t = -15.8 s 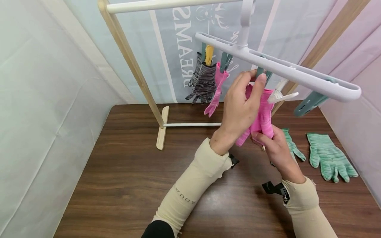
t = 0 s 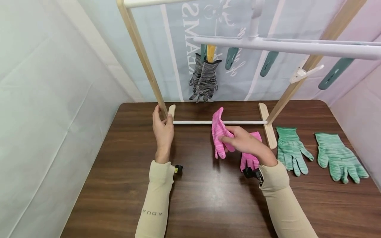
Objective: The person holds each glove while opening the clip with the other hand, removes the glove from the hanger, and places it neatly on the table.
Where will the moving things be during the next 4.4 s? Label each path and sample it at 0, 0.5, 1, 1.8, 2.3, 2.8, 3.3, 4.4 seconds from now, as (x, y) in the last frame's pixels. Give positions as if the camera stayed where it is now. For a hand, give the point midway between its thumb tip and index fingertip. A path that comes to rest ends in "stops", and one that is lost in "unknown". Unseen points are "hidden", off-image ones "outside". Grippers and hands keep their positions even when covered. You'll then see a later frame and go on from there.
pink knit glove: (221, 134) (217, 141) (214, 146) (218, 153) stops
black and gray striped glove: (208, 81) (208, 81) (208, 81) (208, 81) (208, 81) (208, 81) (208, 81) (201, 90)
left hand: (166, 108) (166, 108) (164, 107) (165, 106) (165, 107) (162, 106) (176, 104) (207, 86)
right hand: (223, 140) (222, 145) (217, 144) (222, 151) (216, 157) stops

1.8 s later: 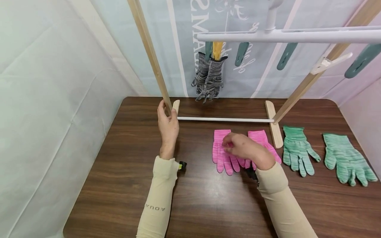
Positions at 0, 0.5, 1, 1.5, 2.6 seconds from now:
black and gray striped glove: (214, 79) (214, 79) (214, 79) (214, 79) (213, 92)
left hand: (171, 103) (171, 103) (169, 103) (183, 101) (215, 84)
right hand: (228, 149) (222, 155) stops

